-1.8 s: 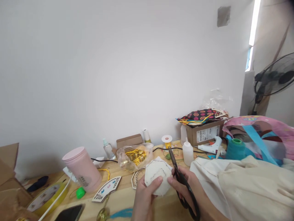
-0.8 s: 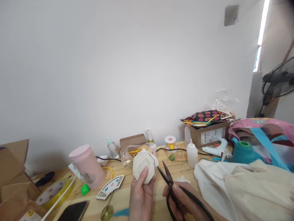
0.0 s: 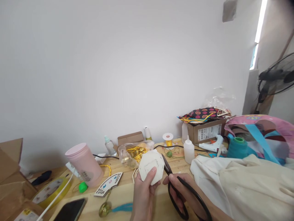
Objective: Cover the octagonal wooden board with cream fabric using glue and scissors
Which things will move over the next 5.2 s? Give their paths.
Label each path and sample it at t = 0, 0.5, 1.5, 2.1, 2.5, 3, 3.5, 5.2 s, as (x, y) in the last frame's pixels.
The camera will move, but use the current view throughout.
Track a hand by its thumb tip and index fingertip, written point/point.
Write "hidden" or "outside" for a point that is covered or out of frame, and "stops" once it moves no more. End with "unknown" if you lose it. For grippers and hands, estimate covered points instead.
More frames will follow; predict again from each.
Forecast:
fabric-covered octagonal board: (152, 167) (153, 167) (152, 167) (153, 167) (153, 167) (153, 168) (154, 168) (138, 165)
black scissors: (177, 186) (177, 185) (177, 184) (179, 184) (179, 184) (179, 184) (179, 183) (169, 196)
left hand: (155, 166)/(151, 159) (156, 166)/(152, 160) (156, 167)/(152, 160) (158, 167)/(154, 161) (158, 166)/(154, 160) (158, 166)/(153, 161) (159, 168)/(156, 161) (141, 164)/(136, 157)
right hand: (171, 174)/(168, 189) (169, 173)/(173, 194) (173, 175)/(167, 186) (169, 175)/(169, 189) (168, 176)/(171, 190) (166, 177)/(174, 190) (170, 176)/(175, 188) (169, 190)/(165, 195)

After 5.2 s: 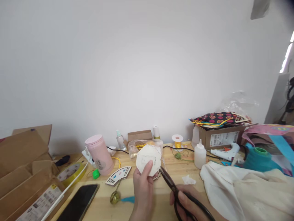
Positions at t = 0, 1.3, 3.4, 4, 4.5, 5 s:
fabric-covered octagonal board: (148, 160) (161, 167) (164, 166) stops
black scissors: (178, 195) (189, 186) (188, 187) (188, 187) (190, 187) (191, 187)
left hand: (152, 160)/(147, 153) (164, 169)/(165, 162) (166, 165)/(162, 160) stops
right hand: (179, 190)/(174, 193) (185, 164)/(171, 172) (182, 176)/(184, 199) (182, 175)/(177, 192) (179, 175)/(177, 190) (179, 175)/(179, 191)

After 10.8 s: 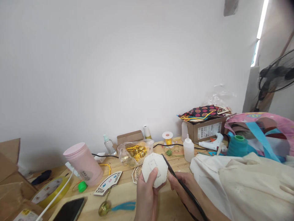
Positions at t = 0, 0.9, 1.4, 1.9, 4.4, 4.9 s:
fabric-covered octagonal board: (155, 170) (147, 171) (141, 164) (112, 164) (143, 206) (143, 206)
black scissors: (181, 185) (181, 183) (181, 178) (173, 172) hidden hidden
left hand: (155, 166)/(151, 158) (150, 170)/(150, 164) (147, 167)/(146, 163) (145, 164)/(146, 173) (171, 173)/(166, 164) (173, 173)/(179, 175)
right hand: (168, 174)/(177, 189) (173, 161)/(169, 175) (177, 160)/(169, 173) (173, 165)/(170, 178) unknown

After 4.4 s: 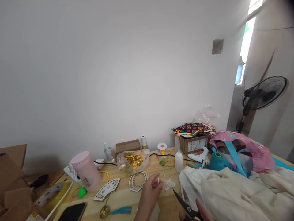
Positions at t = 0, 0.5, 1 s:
left hand: (164, 182)/(160, 174) (165, 182)/(170, 184) (166, 186)/(170, 187)

